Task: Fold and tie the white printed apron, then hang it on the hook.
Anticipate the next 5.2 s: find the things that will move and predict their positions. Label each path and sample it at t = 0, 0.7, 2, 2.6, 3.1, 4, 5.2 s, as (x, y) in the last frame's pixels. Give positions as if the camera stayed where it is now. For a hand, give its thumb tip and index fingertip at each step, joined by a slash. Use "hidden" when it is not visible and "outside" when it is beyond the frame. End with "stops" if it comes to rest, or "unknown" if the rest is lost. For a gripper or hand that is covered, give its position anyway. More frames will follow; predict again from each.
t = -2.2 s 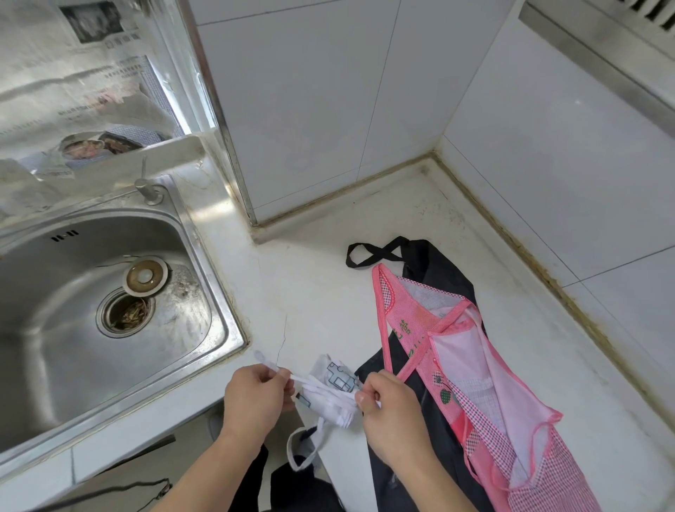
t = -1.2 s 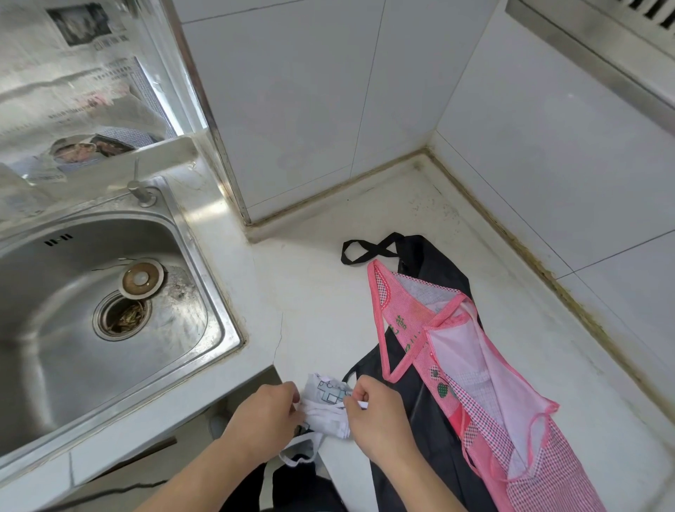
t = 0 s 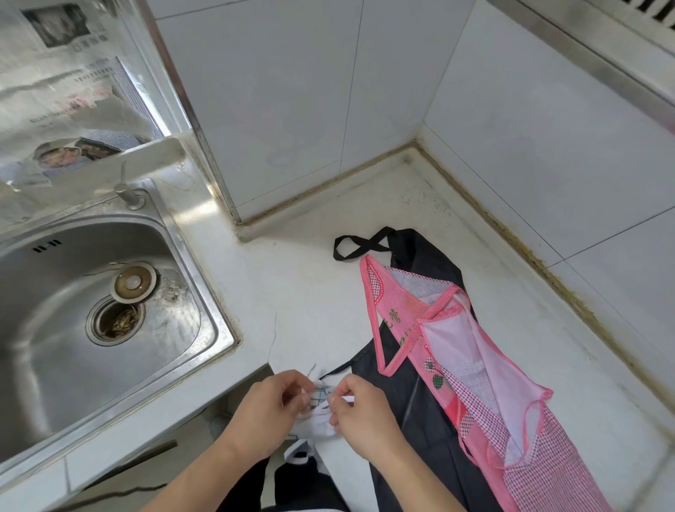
white printed apron: (317, 410) (314, 401) (313, 436) (314, 443) (310, 427) (305, 438) (315, 412)
left hand: (305, 397)/(313, 394) (295, 404)/(313, 415) (324, 407)/(319, 420) (317, 413)/(309, 426) (312, 387)/(295, 406) (307, 405)/(307, 401) (302, 392)/(312, 386)
right hand: (335, 397)/(337, 405) (336, 397)/(339, 407) (335, 402)/(331, 411) (315, 398)/(320, 400) (327, 403)/(321, 398) (316, 413)/(313, 404) (319, 396)/(318, 410)

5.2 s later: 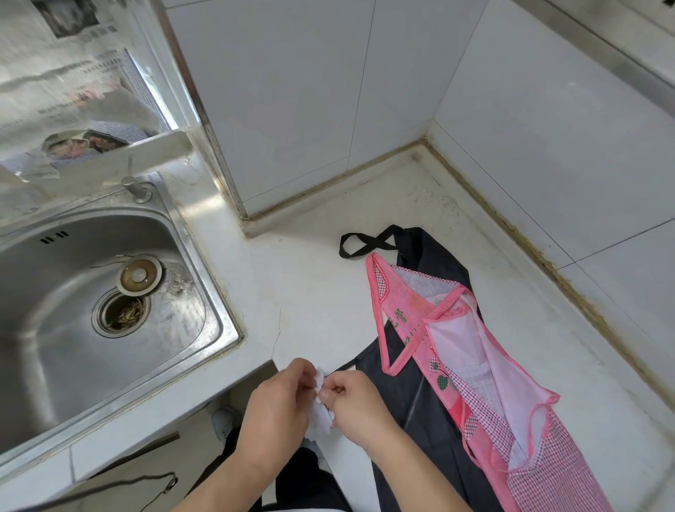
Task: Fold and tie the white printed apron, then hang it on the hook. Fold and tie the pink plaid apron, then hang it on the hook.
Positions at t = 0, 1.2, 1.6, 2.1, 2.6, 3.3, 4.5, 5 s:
white printed apron: (319, 410) (322, 401) (321, 402) (322, 395) (281, 340) outside hidden hidden
left hand: (306, 389)/(316, 384) (294, 400)/(300, 406) (292, 396)/(297, 401) (295, 421)/(297, 422) (236, 383)/(231, 400) unknown
right hand: (322, 394)/(322, 408) (338, 408)/(340, 393) (338, 401)/(332, 388) (316, 405)/(331, 396) (275, 349)/(291, 340) outside unknown

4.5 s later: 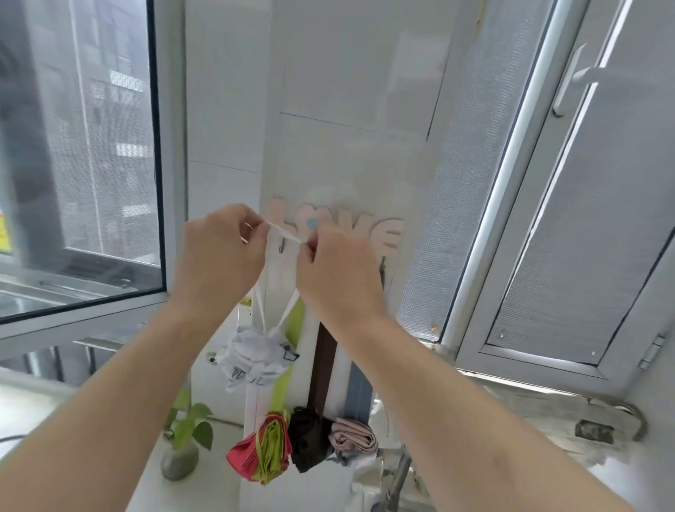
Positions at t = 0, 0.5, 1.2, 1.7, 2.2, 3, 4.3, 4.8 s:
white printed apron: (256, 357) (257, 401) hidden hidden hidden hidden hidden hidden
left hand: (262, 223)/(265, 228) (275, 285)/(268, 271) outside outside outside outside outside outside
right hand: (312, 252)/(310, 255) (294, 296)/(289, 295) outside unknown

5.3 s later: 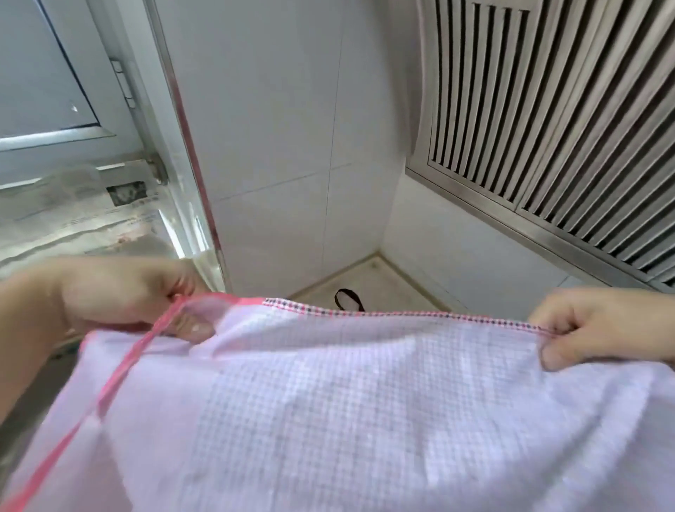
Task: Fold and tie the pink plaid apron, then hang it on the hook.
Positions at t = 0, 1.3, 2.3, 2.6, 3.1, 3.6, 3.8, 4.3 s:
pink plaid apron: (337, 422) (344, 411) (359, 419) (354, 404) (361, 378) (384, 420) (388, 414) (377, 373)
left hand: (216, 342)/(207, 349) (303, 426)/(302, 388) outside outside (273, 405)/(284, 407) (277, 390)/(271, 400) (300, 359)/(283, 372) (320, 290)/(320, 299)
right hand: (527, 374)/(537, 385) (464, 436)/(473, 444) outside outside (521, 497)/(506, 488) (538, 504)/(523, 496) (531, 457)/(529, 451) (510, 371)/(511, 372)

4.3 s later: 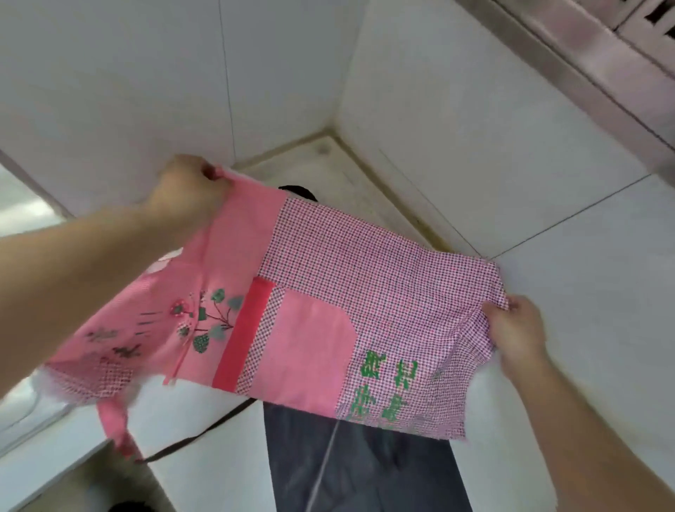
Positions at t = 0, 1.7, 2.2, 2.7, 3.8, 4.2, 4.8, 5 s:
pink plaid apron: (311, 311) (299, 327) (337, 365) (337, 373) (344, 361) (337, 361) (325, 355) (324, 354)
left hand: (219, 181)/(218, 197) (199, 384)/(207, 388) (107, 333)/(114, 328) (158, 352)/(159, 348) (216, 420)/(215, 375) (214, 426)/(216, 375) (208, 437)/(215, 381) (208, 436)/(214, 381)
right hand: (487, 306)/(485, 306) (433, 403)/(431, 410) unknown

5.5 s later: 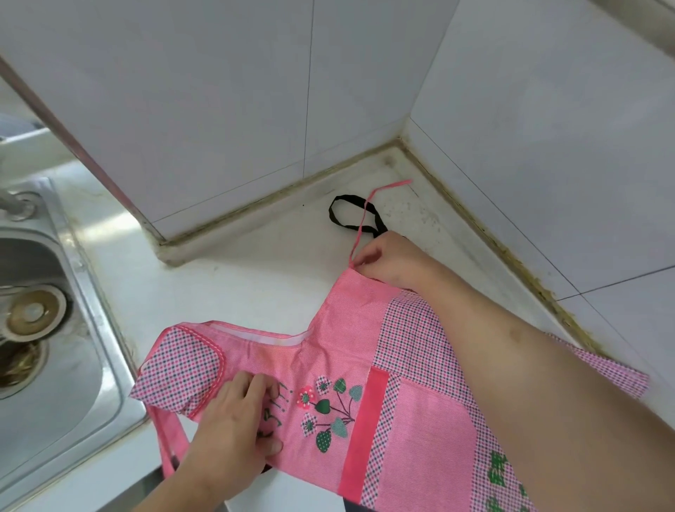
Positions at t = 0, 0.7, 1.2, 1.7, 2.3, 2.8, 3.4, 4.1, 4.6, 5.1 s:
pink plaid apron: (390, 391) (394, 385) (392, 385) (396, 398) (389, 404) (380, 405) (372, 431) (373, 395) (370, 390) (360, 385)
left hand: (272, 461)/(277, 405) (276, 456)/(278, 403) (269, 465)/(276, 408) (228, 411)/(210, 381) (162, 414)/(201, 386) (255, 454)/(294, 408) (286, 333)/(280, 336) (278, 366)/(283, 319) (334, 414)/(353, 375) (343, 426)/(342, 387)
right hand: (355, 271)/(347, 268) (382, 222)/(374, 227) (397, 271)/(405, 250) outside/(371, 498) outside/(447, 477) outside/(450, 491) outside/(522, 501) (423, 483)/(446, 435) (390, 472)/(405, 421) outside

